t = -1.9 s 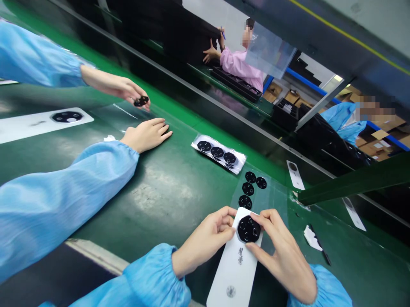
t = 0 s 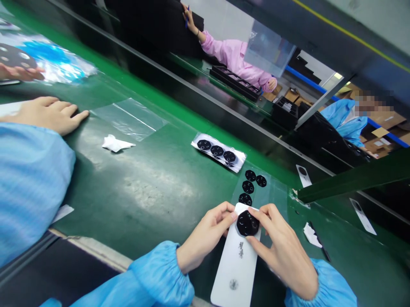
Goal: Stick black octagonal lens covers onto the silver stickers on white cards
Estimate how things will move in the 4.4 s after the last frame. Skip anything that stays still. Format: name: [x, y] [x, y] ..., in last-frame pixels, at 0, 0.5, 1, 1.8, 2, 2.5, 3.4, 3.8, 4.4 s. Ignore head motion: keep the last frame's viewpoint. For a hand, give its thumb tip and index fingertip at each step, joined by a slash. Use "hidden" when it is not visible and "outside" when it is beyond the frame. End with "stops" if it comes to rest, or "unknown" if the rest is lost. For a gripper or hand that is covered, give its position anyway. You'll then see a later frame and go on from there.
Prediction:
white card with dark lettering: [238, 256] [238, 256] [237, 256] [232, 255] [231, 255] [229, 253] stops
black octagonal lens cover: [247, 223] [247, 223] [246, 223] [244, 224] [243, 224] [240, 219] stops
left hand: [243, 212]/[239, 219] [242, 212]/[239, 219] [241, 212]/[237, 220] [241, 214]/[239, 219] [242, 215]/[238, 219] [240, 212]/[235, 215] [237, 215]/[237, 216] [236, 212]/[236, 213] [250, 232]/[241, 217]
right hand: [255, 234]/[247, 213] [253, 234]/[246, 214] [252, 235]/[245, 215] [250, 235]/[245, 213] [249, 235]/[244, 213] [250, 229]/[247, 211] [252, 233]/[248, 219] [260, 227]/[256, 216] [256, 224]/[251, 223]

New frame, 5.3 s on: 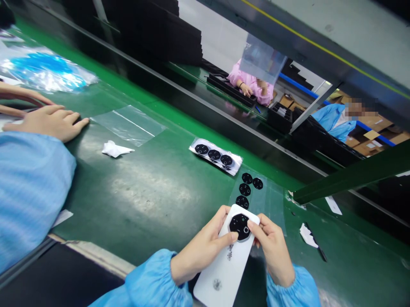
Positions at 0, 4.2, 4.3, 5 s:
white card with dark lettering: [227, 256] [315, 188] stops
black octagonal lens cover: [240, 227] [314, 181] stops
white card with silver sticker: hidden hidden outside [194, 262]
white card with silver sticker: hidden hidden outside [258, 298]
right hand: [249, 220]/[254, 234] outside/[222, 293] outside/[222, 274] [262, 257]/[257, 244]

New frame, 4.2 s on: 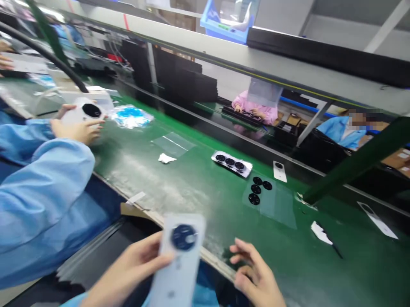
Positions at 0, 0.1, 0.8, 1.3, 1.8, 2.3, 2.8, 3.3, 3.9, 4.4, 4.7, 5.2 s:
white card with silver sticker: hidden [208, 251] [217, 222] [210, 219] [213, 221] stops
white card with silver sticker: hidden hidden [249, 243] [270, 251] [274, 245] stops
white card with silver sticker: hidden [225, 257] [263, 247] [286, 257] [308, 269] [304, 265] stops
right hand: [243, 272]/[239, 246] [240, 254]/[238, 235] [270, 230]/[267, 227] [291, 238]/[289, 237] [307, 246]/[307, 242] [308, 250]/[299, 242] [306, 249]/[302, 245] [280, 228]/[271, 223] [280, 230]/[270, 225] [279, 231]/[271, 225] [280, 231]/[271, 225] [283, 228]/[275, 226]

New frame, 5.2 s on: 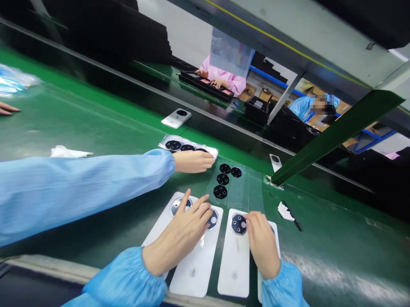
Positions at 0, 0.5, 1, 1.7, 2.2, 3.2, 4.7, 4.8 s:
left hand: [206, 218]/[211, 218] [235, 287]/[239, 261] [231, 282]/[242, 262] [266, 287]/[261, 296] [284, 295]/outside [263, 271]/[269, 257] [276, 241]/[275, 246] [276, 239]/[274, 245]
right hand: [251, 222]/[243, 221] [260, 216]/[257, 213] [270, 184]/[271, 183] [263, 284]/[267, 290] [291, 298]/[288, 299] [277, 233]/[273, 236] [309, 231]/[304, 244] [308, 231]/[304, 244]

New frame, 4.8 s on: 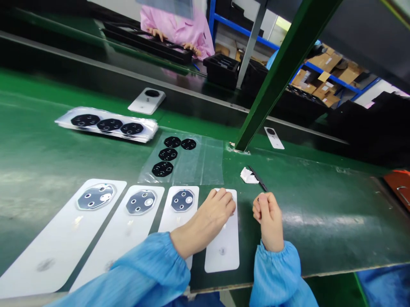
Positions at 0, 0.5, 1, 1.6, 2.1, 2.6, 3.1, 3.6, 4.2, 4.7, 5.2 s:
left hand: [230, 208]/[230, 215] [228, 204]/[226, 209] [233, 207]/[229, 214] [226, 209]/[232, 213] [222, 217]/[233, 210] [220, 219]/[229, 210] [220, 221]/[227, 213] [211, 232]/[220, 218] [213, 233]/[220, 219] [214, 231]/[220, 220] [216, 223]/[222, 213]
right hand: [262, 194]/[260, 207] [261, 194]/[260, 207] [260, 194]/[260, 207] [261, 194]/[260, 206] [260, 193]/[260, 206] [259, 193]/[259, 206] [251, 196]/[251, 198] [234, 207]/[234, 208] [229, 204]/[226, 209] stops

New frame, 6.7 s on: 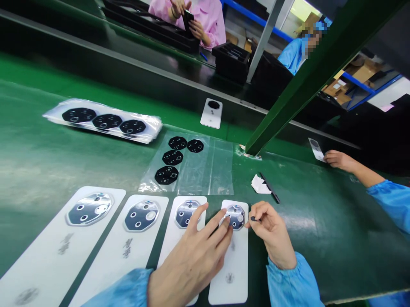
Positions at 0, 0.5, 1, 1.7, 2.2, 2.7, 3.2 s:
small black tape piece: [254, 219] [240, 219] [234, 223] [234, 220] [238, 217] [255, 215] [248, 220]
left hand: [228, 245]/[233, 231] [227, 241]/[233, 231] [227, 239]/[233, 231] [226, 239]/[233, 230] [226, 238]/[232, 231] [233, 213]/[234, 225] [237, 211]/[237, 224]
right hand: [251, 220]/[258, 220] [247, 221]/[241, 221] [245, 226]/[237, 227] [245, 224]/[236, 226] [247, 218]/[243, 223] [261, 213]/[258, 221] [254, 220]/[250, 225]

